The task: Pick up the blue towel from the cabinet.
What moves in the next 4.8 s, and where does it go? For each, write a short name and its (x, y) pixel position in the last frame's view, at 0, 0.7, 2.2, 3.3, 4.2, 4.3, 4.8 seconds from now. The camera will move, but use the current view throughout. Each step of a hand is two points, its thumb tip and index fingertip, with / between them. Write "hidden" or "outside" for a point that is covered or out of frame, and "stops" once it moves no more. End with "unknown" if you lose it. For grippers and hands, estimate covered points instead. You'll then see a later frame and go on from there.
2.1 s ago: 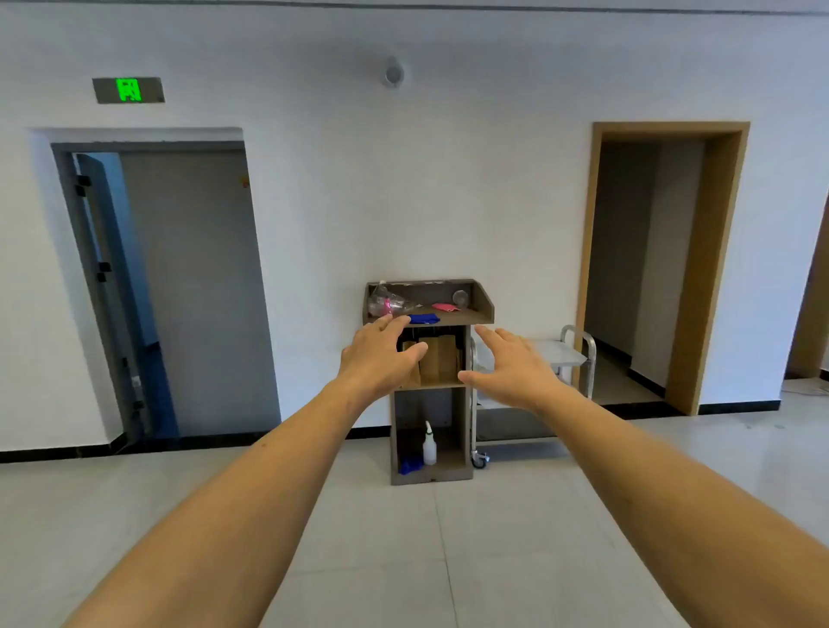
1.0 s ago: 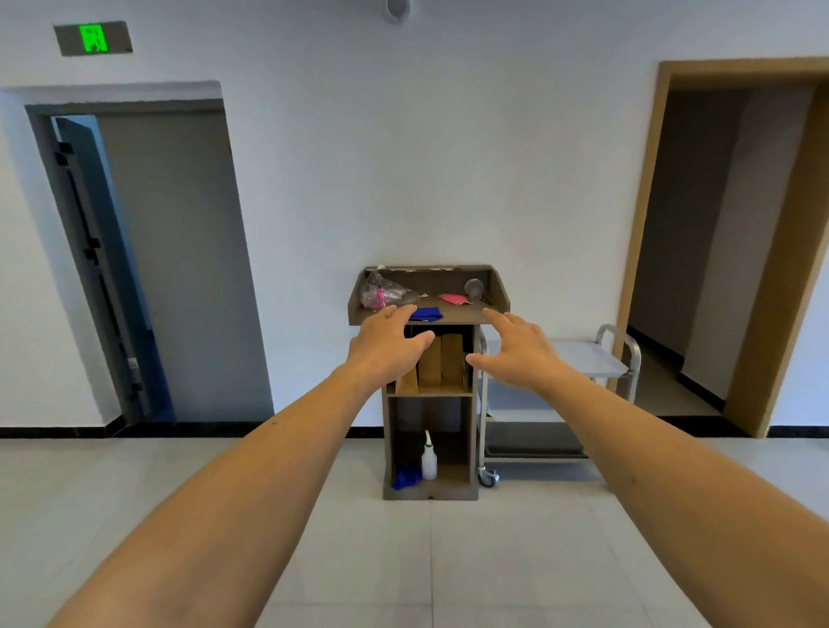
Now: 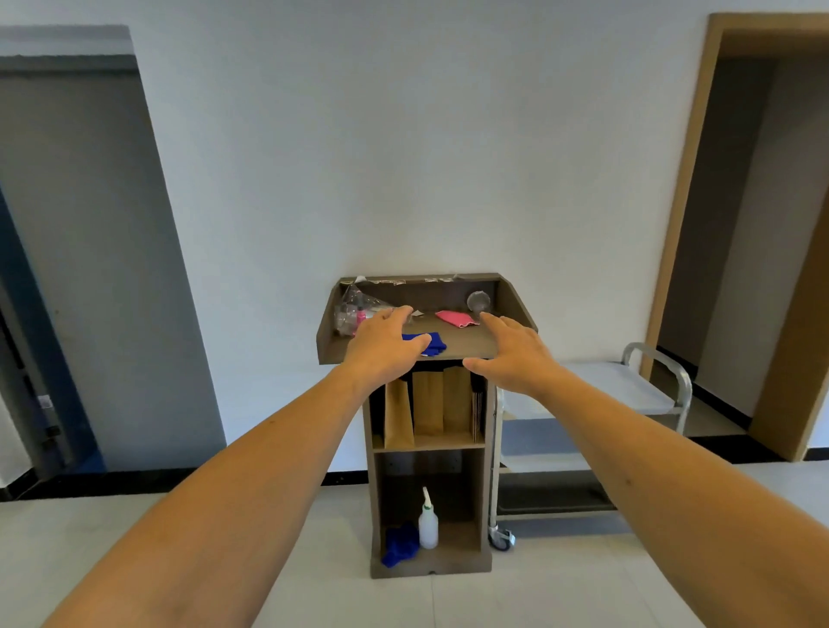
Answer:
folded blue towel: (426, 343) (426, 343) (426, 343) (417, 343) (432, 323) (439, 321) (496, 320)
left hand: (429, 333)/(410, 304) (452, 291)/(436, 274) (427, 273)/(418, 263) (410, 314)/(405, 305) (413, 295)/(408, 284) (421, 293)/(417, 282) (483, 289)/(480, 280)
right hand: (462, 358)/(479, 311) (473, 305)/(483, 276) (438, 281)/(445, 267) (403, 345)/(405, 338) (435, 311)/(435, 318) (447, 302)/(441, 311) (525, 298)/(502, 303)

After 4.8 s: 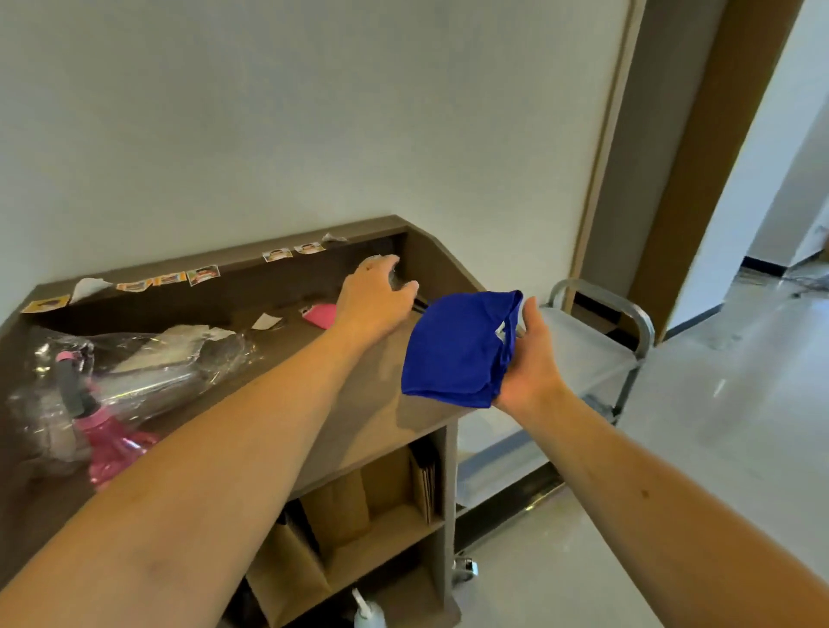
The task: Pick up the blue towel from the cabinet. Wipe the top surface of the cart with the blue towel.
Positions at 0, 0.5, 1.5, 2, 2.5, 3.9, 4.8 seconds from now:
folded blue towel: (460, 347) (727, 368) (628, 315) (560, 325) (532, 355) (504, 395) (464, 394)
left hand: (414, 279)/(397, 255) (674, 293)/(639, 268) (582, 289)/(560, 285) (513, 320)/(490, 323) (502, 362)/(480, 370) (484, 436)/(468, 436) (465, 419)/(451, 430)
right hand: (526, 296)/(465, 307) outside/(759, 321) (645, 279)/(630, 296) (555, 315)/(548, 318) (522, 348)/(520, 352) (510, 413)/(480, 413) (464, 415)/(439, 411)

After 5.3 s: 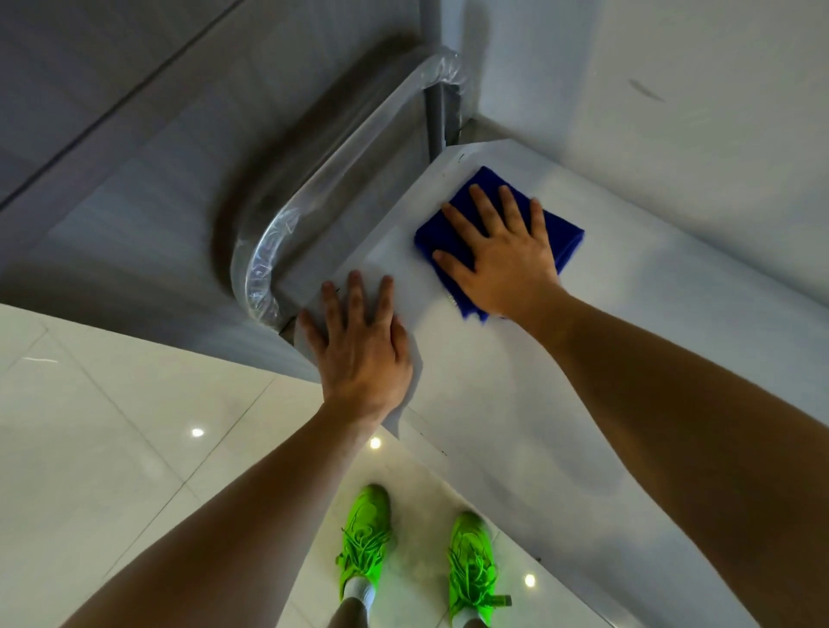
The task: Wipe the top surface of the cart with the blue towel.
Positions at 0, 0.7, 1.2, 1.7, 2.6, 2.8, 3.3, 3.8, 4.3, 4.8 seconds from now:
folded blue towel: (496, 240) (473, 226) (501, 332) (485, 406) (636, 316) (675, 306) (636, 356) (568, 476) (645, 531) (763, 419)
left hand: (396, 322)/(379, 280) (409, 319)/(386, 276) (410, 317)/(386, 279) (412, 316)/(389, 280) (543, 305)/(543, 272) (549, 308)/(542, 272) (550, 311)/(547, 272) (557, 305)/(549, 267) (633, 363)/(660, 323) (647, 366)/(652, 327)
right hand: (442, 250)/(452, 204) (414, 231)/(430, 190) (441, 323)/(467, 280) (416, 393)/(453, 351) (575, 301)/(604, 261) (618, 283)/(650, 248) (577, 324)/(613, 294) (508, 449)/(543, 407) (591, 484)/(631, 449) (707, 376)/(751, 349)

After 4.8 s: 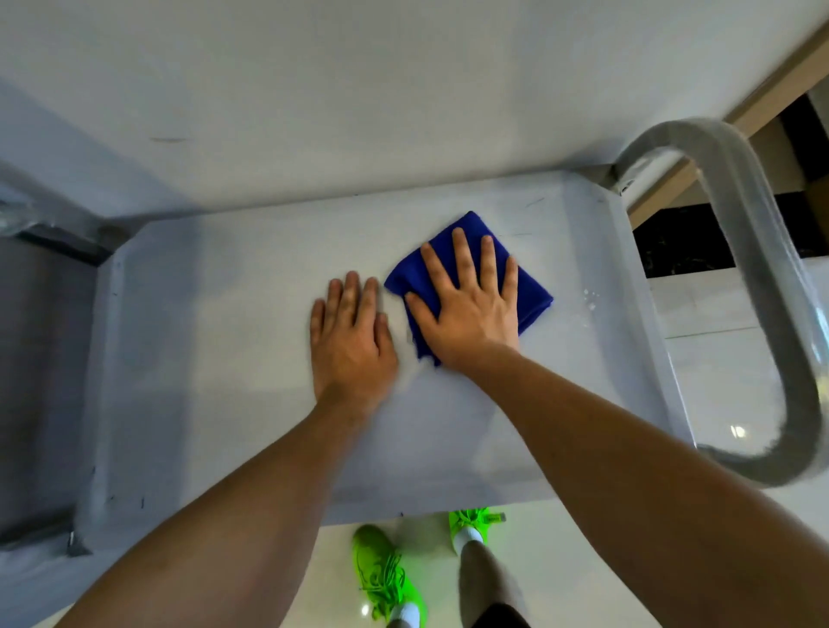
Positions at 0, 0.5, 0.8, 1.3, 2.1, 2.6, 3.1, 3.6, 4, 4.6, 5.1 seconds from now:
folded blue towel: (468, 287) (471, 273) (483, 372) (603, 460) (591, 271) (572, 245) (573, 440) (403, 472) (301, 465) (194, 409) (182, 292)
left hand: (376, 315)/(365, 281) (381, 318)/(372, 280) (388, 323)/(375, 277) (411, 322)/(397, 275) (483, 293)/(465, 262) (487, 295)/(469, 260) (488, 293)/(475, 262) (283, 364)/(264, 334) (161, 449)/(143, 421) (85, 452)/(91, 427) (132, 395)/(120, 377)
right hand: (412, 291)/(431, 245) (414, 275)/(438, 231) (421, 378)/(444, 329) (546, 461)/(584, 419) (536, 250)/(579, 212) (516, 240)/(543, 196) (512, 424)/(546, 376) (330, 498)/(357, 426) (226, 506)/(249, 430) (144, 463)/(117, 414) (119, 327)/(119, 271)

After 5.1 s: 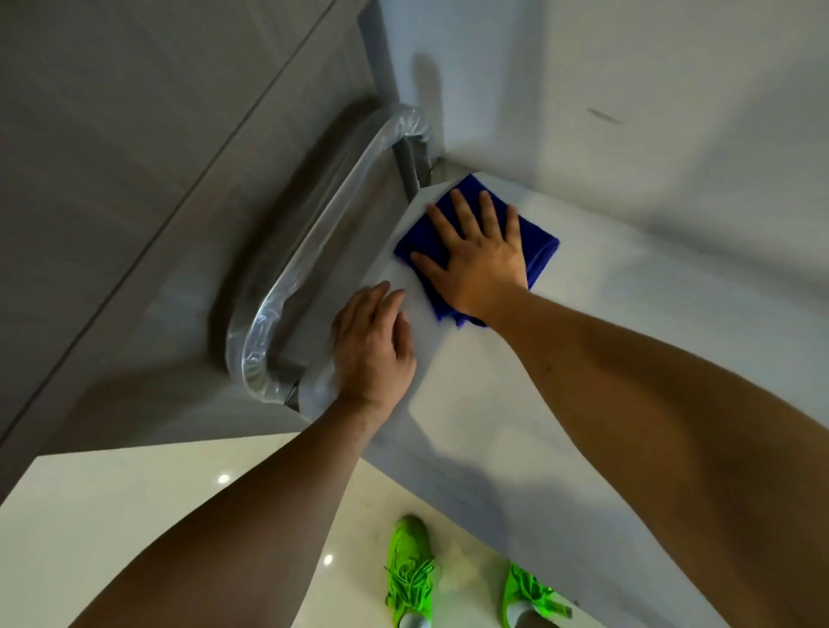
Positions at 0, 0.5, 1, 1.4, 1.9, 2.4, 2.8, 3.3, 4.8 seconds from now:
folded blue towel: (474, 249) (595, 276) outside outside (711, 419) (504, 309) (462, 337) (584, 461) outside
left hand: (397, 315)/(394, 293) (514, 306)/(508, 278) (708, 374)/(707, 346) (754, 417)/(743, 385) (504, 385)/(486, 345) (425, 380)/(408, 345) (423, 387)/(409, 343) (451, 390)/(452, 338) (711, 514)/(689, 416)
right hand: (416, 251)/(434, 203) (535, 266)/(566, 218) (817, 374)/outside outside (646, 367)/(715, 351) (444, 281)/(485, 251) (416, 322)/(436, 283) (535, 433)/(586, 395) (667, 605)/(746, 590)

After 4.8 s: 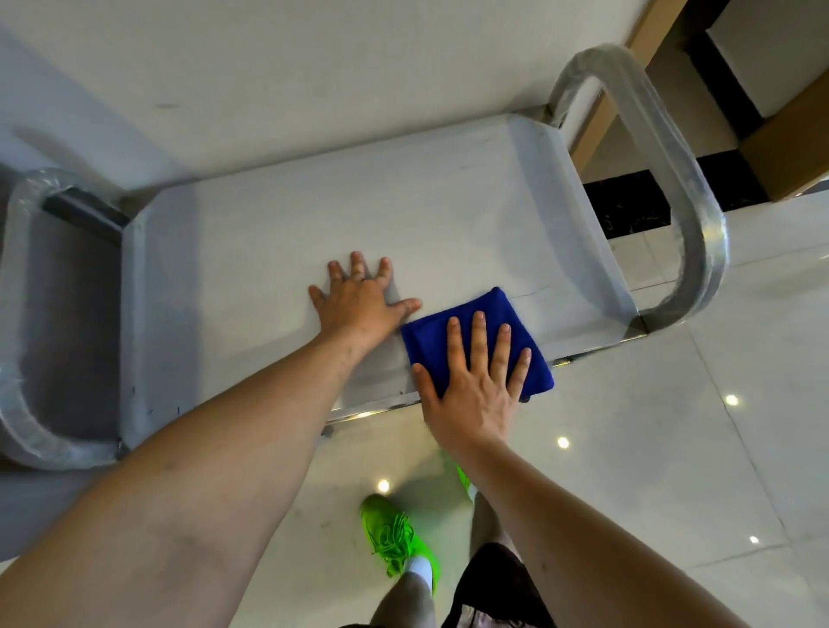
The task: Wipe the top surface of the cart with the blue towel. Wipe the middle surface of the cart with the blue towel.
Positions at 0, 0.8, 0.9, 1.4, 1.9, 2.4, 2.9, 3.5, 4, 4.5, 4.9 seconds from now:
folded blue towel: (475, 348) (359, 298) (354, 278) (205, 373) (284, 410) (448, 371) (581, 353) (442, 443) (359, 417) (311, 405) (309, 399)
left hand: (419, 296)/(384, 255) (252, 378)/(229, 359) (248, 382)/(221, 363) (207, 461)/(181, 439) (206, 504)/(188, 482) (333, 480)/(320, 454) (480, 418)/(476, 395) (377, 473)/(367, 458) (301, 464)/(288, 456) (258, 420)/(245, 404) (249, 378)/(243, 368)
right hand: (420, 360)/(458, 321) (308, 320)/(318, 272) (302, 294)/(314, 251) (151, 415)/(144, 379) (284, 450)/(232, 421) (443, 397)/(413, 364) (562, 389)/(564, 345) (449, 430)/(443, 414) (360, 410)/(352, 391) (284, 419)/(272, 393) (280, 418)/(267, 390)

